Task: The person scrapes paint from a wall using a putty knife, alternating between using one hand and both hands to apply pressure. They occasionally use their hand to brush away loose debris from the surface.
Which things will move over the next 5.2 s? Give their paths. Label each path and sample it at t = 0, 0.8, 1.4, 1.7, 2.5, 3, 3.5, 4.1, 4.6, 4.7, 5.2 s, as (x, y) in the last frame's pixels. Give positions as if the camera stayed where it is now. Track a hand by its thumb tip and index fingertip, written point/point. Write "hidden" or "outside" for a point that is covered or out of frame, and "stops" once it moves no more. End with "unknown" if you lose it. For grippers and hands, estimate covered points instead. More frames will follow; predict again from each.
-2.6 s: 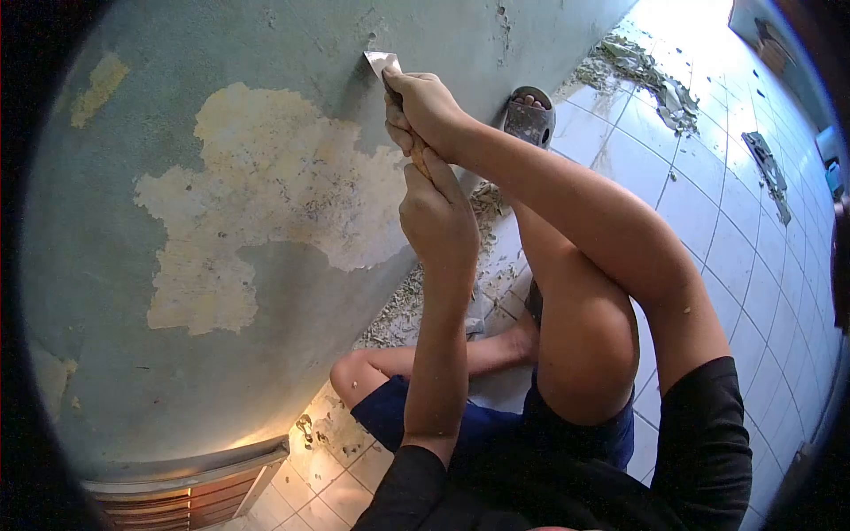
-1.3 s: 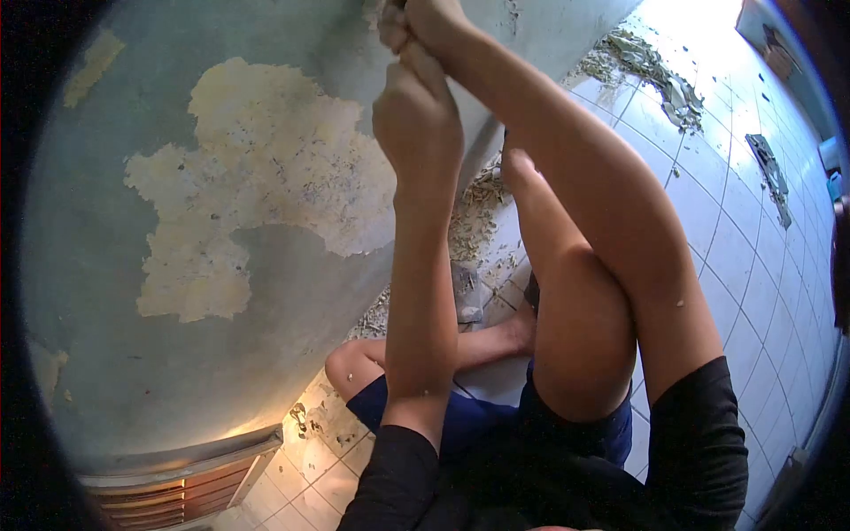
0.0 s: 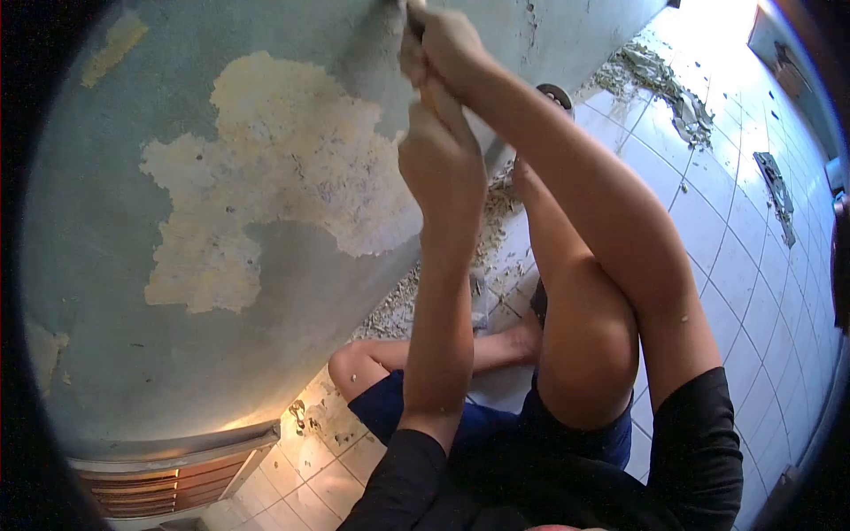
putty knife with wooden handle: (417, 37) (365, 74) (354, 38) (350, 64) (421, 72) (424, 67) (420, 41) (422, 75) (419, 64) stops
left hand: (444, 86)/(448, 119) (271, 54)/(189, 34) (277, 57)/(191, 33) (275, 56)/(190, 33) (267, 54)/(194, 32) (272, 54)/(196, 31) (274, 55)/(198, 31) (277, 53)/(197, 30) stops
right hand: (411, 2)/(413, 42) (336, 18)/(346, 63) outside/(336, 40) outside/(333, 41) (413, 20)/(414, 57) (409, 15)/(411, 53) outside/(410, 36) (405, 21)/(413, 63) (404, 19)/(407, 55) (405, 20)/(410, 59) (407, 0)/(405, 37)

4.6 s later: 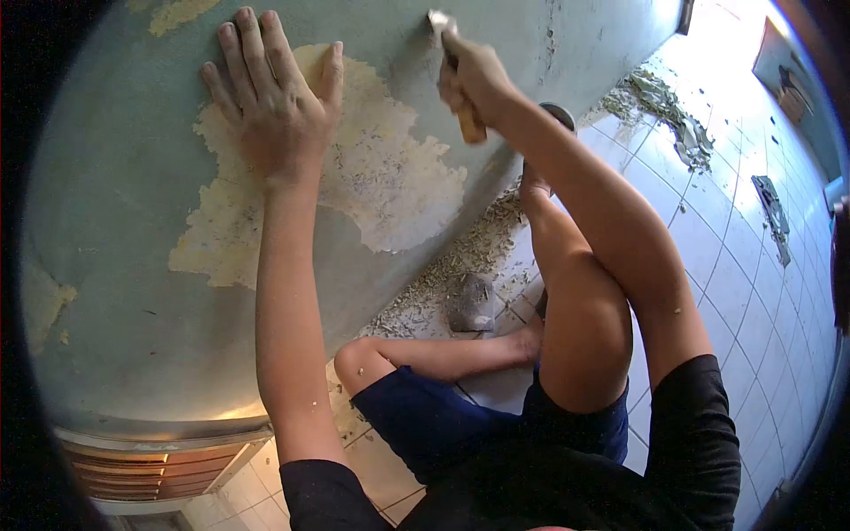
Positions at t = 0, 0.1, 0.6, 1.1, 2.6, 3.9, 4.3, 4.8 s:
putty knife with wooden handle: (457, 77) (461, 79) (455, 80) (418, 170) (326, 174) (342, 138) (351, 153) (320, 100)
left hand: (348, 48)/(285, 6) (348, 46)/(284, 7) (352, 47)/(287, 6) (338, 50)/(287, 16) (295, 137)/(316, 155) (306, 93)/(336, 118) (313, 109)/(339, 134) (276, 53)/(315, 75)
right hand: (448, 36)/(448, 68) (448, 37)/(451, 71) (449, 19)/(445, 52) (397, 140)/(413, 173) (346, 197)/(363, 234) (361, 157)/(371, 200) (371, 169)/(381, 212) (342, 121)/(352, 173)

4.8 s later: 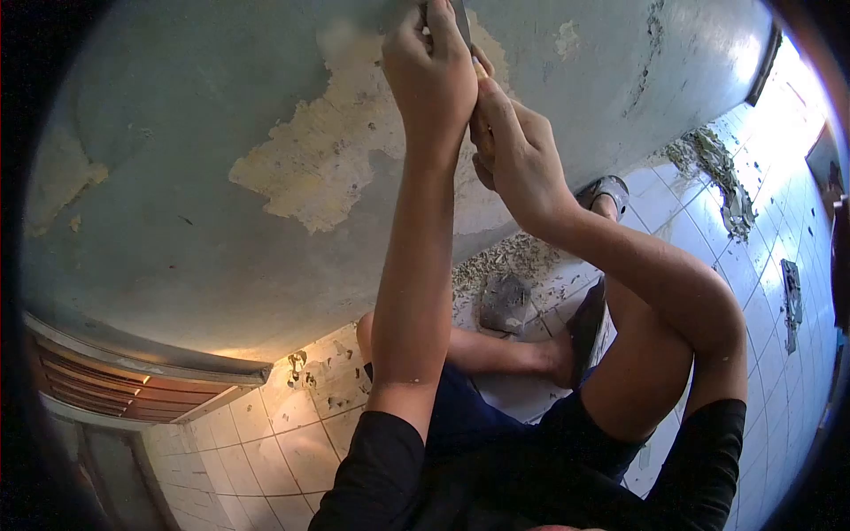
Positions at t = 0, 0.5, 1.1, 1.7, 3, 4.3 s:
putty knife with wooden handle: (473, 60) (482, 96) (484, 81) (476, 85) (472, 67) (481, 107)
left hand: outside/(470, 35) (453, 39)/(472, 71) (454, 25)/(474, 62) (447, 30)/(469, 64) (443, 12)/(468, 47) (451, 45)/(476, 88)
right hand: (490, 87)/(479, 139) (498, 118)/(491, 166) (501, 103)/(487, 149) (491, 110)/(482, 161) (488, 98)/(481, 150) (497, 127)/(494, 174)

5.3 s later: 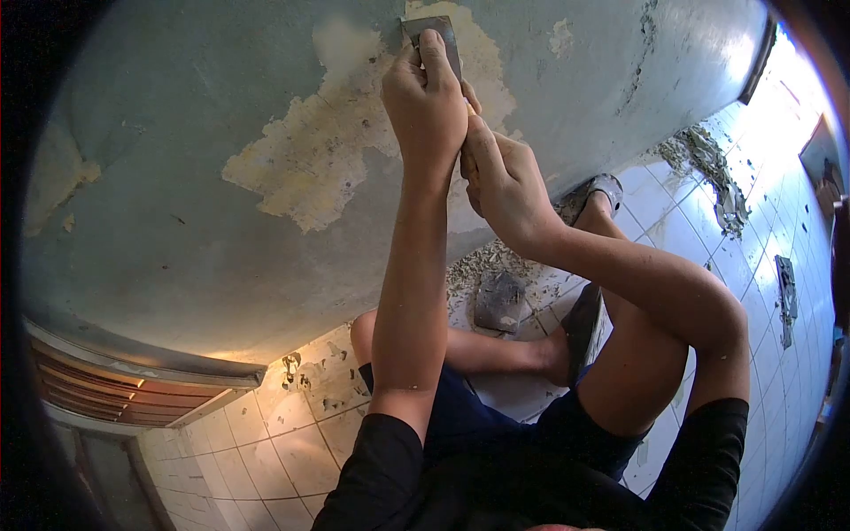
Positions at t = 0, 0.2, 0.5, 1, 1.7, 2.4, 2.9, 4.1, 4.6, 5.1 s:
putty knife with wooden handle: (462, 97) (461, 78) (467, 49) (468, 109) (460, 104) (460, 68) (474, 38) (467, 120) (455, 120) (449, 88)
left hand: (434, 32)/(461, 68) (427, 18)/(455, 60) outside/(461, 35) (429, 47)/(458, 88) (424, 40)/(449, 80) (431, 5)/(452, 46) outside/(465, 19) (427, 61)/(458, 101) (426, 60)/(453, 97) (409, 23)/(439, 70)
right hand: (474, 120)/(471, 171) (473, 105)/(468, 157) (480, 78)/(476, 134) (480, 129)/(478, 177) (471, 126)/(472, 177) (472, 90)/(469, 146) (500, 62)/(485, 128) (481, 138)/(487, 190) (467, 145)/(471, 195) (465, 112)/(470, 165)

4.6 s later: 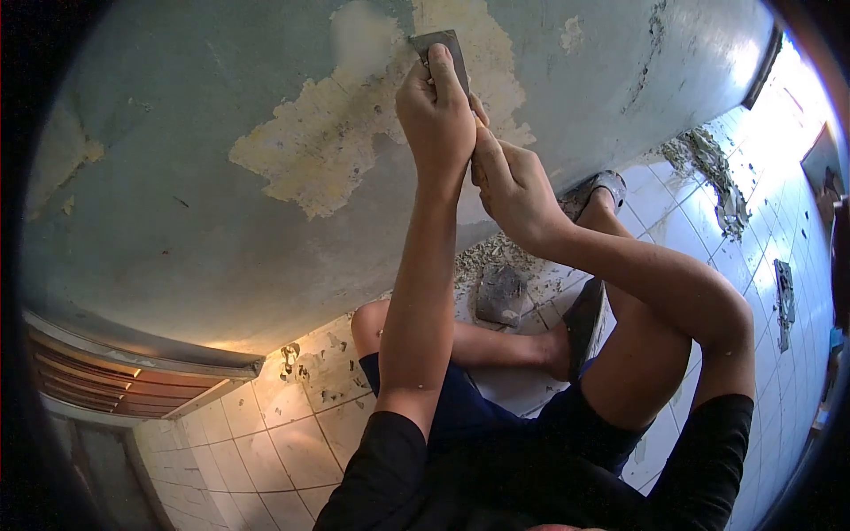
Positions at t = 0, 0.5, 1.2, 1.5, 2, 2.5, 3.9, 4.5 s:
putty knife with wooden handle: (469, 108) (466, 75) (457, 107) (459, 19) (474, 110) (461, 32) (451, 27) (493, 156)
left hand: (443, 48)/(468, 86) (428, 10)/(456, 57) (425, 41)/(452, 84) outside (438, 46)/(467, 82) outside/(443, 1) outside (515, 194)/(510, 193)
right hand: (480, 133)/(481, 184) (481, 100)/(483, 152) (469, 127)/(468, 188) (478, 39)/(470, 103) (489, 129)/(494, 177) (468, 54)/(473, 112) (459, 37)/(449, 103) (513, 171)/(521, 170)

